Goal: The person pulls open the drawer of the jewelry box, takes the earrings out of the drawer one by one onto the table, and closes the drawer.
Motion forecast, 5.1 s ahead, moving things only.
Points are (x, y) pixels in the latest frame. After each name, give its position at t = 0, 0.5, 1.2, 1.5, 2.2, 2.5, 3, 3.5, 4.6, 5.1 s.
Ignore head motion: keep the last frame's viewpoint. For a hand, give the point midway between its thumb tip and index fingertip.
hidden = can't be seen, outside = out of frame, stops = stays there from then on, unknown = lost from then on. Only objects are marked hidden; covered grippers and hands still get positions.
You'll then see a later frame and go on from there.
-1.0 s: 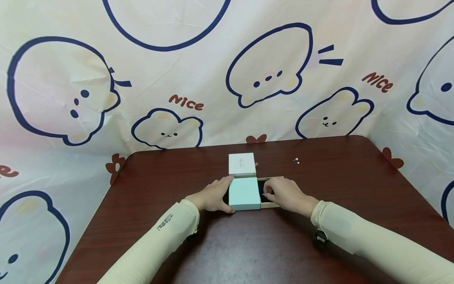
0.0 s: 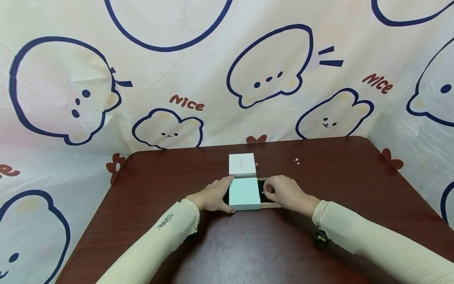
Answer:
small silver earring: (263, 192) (264, 191) (268, 187) (271, 184) (281, 178) (282, 175) (288, 170) (292, 170) (297, 171) (300, 172)
right hand: (260, 193) (261, 191) (265, 188) (268, 186) (277, 179) (280, 176) (286, 172) (290, 172) (295, 172) (298, 173)

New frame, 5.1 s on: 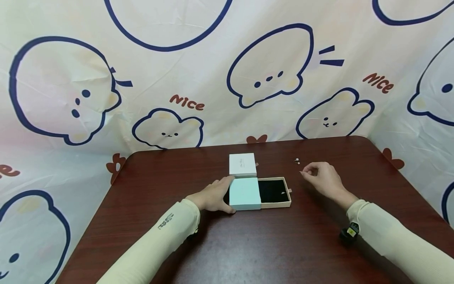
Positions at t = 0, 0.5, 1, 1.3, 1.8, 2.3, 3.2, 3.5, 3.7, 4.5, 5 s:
small silver earring: (300, 172) (302, 174) (302, 176) (303, 179) stops
right hand: (299, 173) (300, 176) (300, 178) stops

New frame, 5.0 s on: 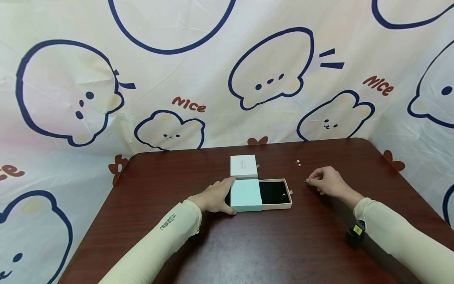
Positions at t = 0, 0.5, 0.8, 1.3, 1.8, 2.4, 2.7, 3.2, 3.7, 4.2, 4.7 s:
right hand: (303, 182) (300, 180) (296, 180) (292, 181) (289, 183) (285, 187) (284, 188) (281, 191) stops

